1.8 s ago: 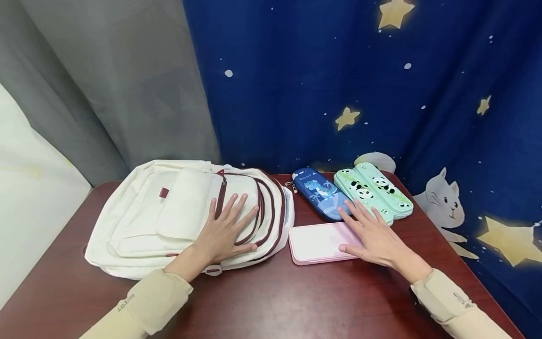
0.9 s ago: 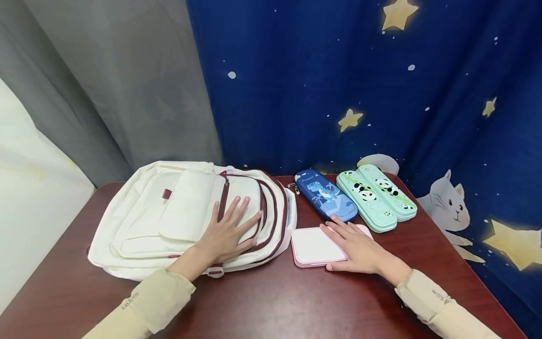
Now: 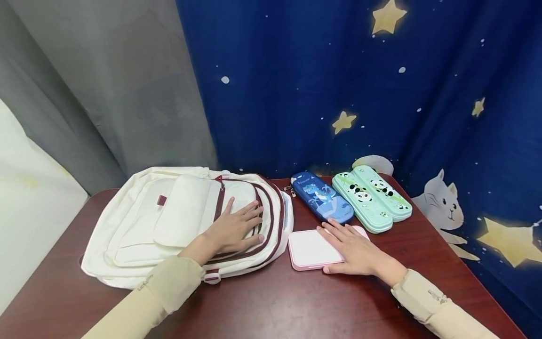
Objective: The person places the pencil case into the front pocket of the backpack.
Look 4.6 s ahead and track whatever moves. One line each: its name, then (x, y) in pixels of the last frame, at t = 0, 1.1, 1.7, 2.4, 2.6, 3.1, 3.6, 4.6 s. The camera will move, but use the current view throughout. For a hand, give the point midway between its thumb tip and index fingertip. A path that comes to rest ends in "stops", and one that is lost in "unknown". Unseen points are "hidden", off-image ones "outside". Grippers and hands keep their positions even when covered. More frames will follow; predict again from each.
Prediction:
pink pencil case: (327, 249) (327, 249) (327, 249) (327, 249) (327, 249) (327, 249) (328, 249) (289, 216)
left hand: (258, 229) (200, 219) (169, 234) (161, 229) stops

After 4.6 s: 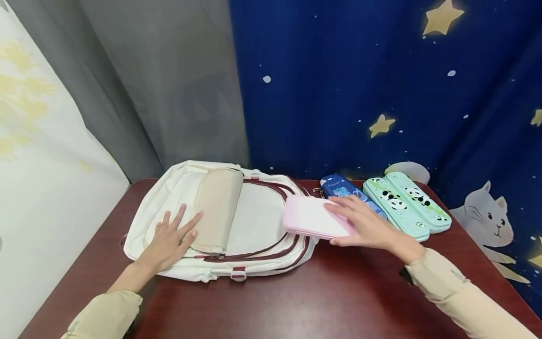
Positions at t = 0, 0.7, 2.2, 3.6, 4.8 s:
pink pencil case: (323, 218) (270, 228) (260, 232) (241, 233) (238, 231)
right hand: (325, 224) (270, 233) (289, 232) (257, 233) (243, 231)

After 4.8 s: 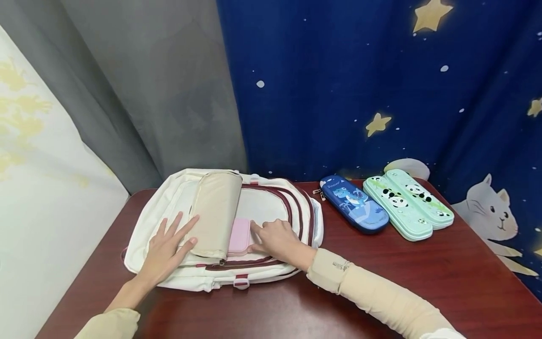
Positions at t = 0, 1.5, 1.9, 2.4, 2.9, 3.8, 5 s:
blue dinosaur pencil case: (354, 203) (348, 200) (345, 201) (346, 183) (296, 196) (255, 205) (255, 207)
right hand: (244, 237) (349, 209) (349, 209) (351, 194) (307, 204) (263, 212) (274, 207)

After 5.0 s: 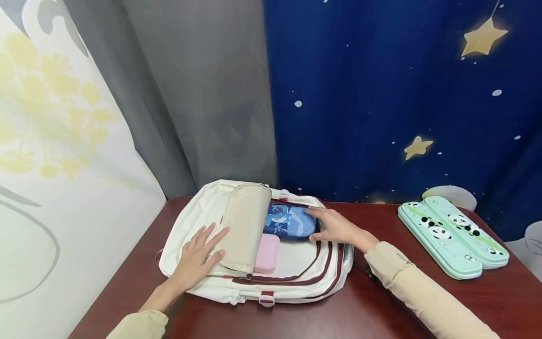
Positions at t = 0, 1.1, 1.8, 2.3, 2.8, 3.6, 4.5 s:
mint green panda pencil case: (439, 238) (439, 238) (439, 238) (439, 238) (433, 235) (433, 231) (319, 240)
right hand: (303, 224) (296, 218) (285, 226) (299, 217) (413, 225) (436, 239) (331, 252)

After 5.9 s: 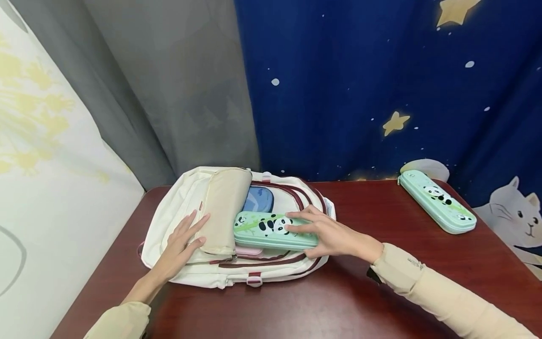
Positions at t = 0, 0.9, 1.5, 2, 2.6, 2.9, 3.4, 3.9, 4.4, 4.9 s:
mint green panda pencil case: (276, 231) (282, 226) (300, 229) (300, 215) (311, 208) (310, 207) (311, 207) (308, 220) (298, 223) (282, 229)
right hand: (290, 240) (297, 231) (317, 230) (316, 219) (324, 214) (323, 211) (324, 211) (323, 224) (312, 228) (298, 233)

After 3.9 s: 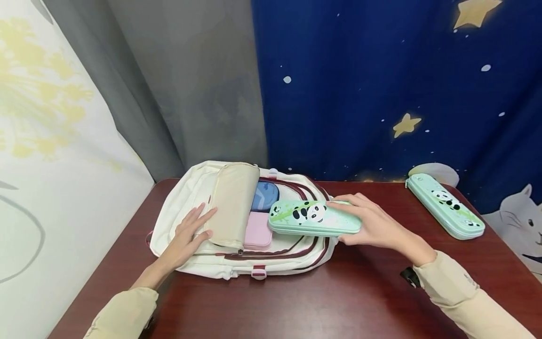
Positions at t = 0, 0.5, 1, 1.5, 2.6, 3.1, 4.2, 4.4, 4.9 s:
mint green panda pencil case: (314, 218) (304, 220) (288, 225) (282, 226) (272, 222) (265, 222) (270, 224) (277, 226) (285, 228)
right hand: (329, 223) (318, 226) (304, 230) (297, 231) (282, 227) (275, 226) (279, 228) (287, 230) (326, 231)

